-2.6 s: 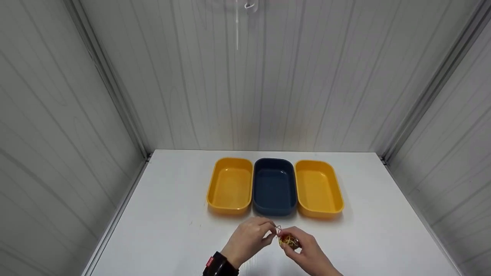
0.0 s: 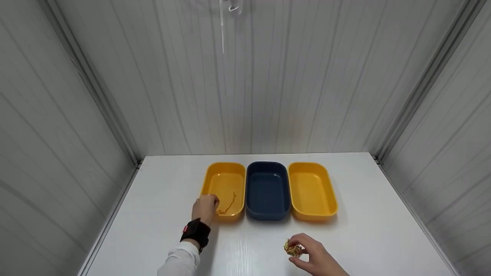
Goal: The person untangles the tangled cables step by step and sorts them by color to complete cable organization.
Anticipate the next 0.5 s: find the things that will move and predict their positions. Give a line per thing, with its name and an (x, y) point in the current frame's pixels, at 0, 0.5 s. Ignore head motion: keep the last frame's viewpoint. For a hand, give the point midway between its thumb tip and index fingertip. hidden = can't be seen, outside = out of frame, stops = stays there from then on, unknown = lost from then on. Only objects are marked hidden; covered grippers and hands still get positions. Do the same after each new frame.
left hand: (213, 203) (224, 197)
right hand: (285, 250) (286, 239)

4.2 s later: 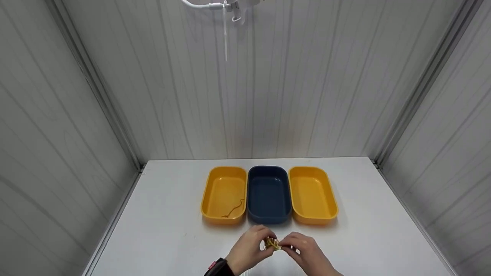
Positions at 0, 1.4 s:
tangled bundle of cables: (272, 243) (248, 245)
left hand: (272, 243) (249, 248)
right hand: (277, 246) (331, 206)

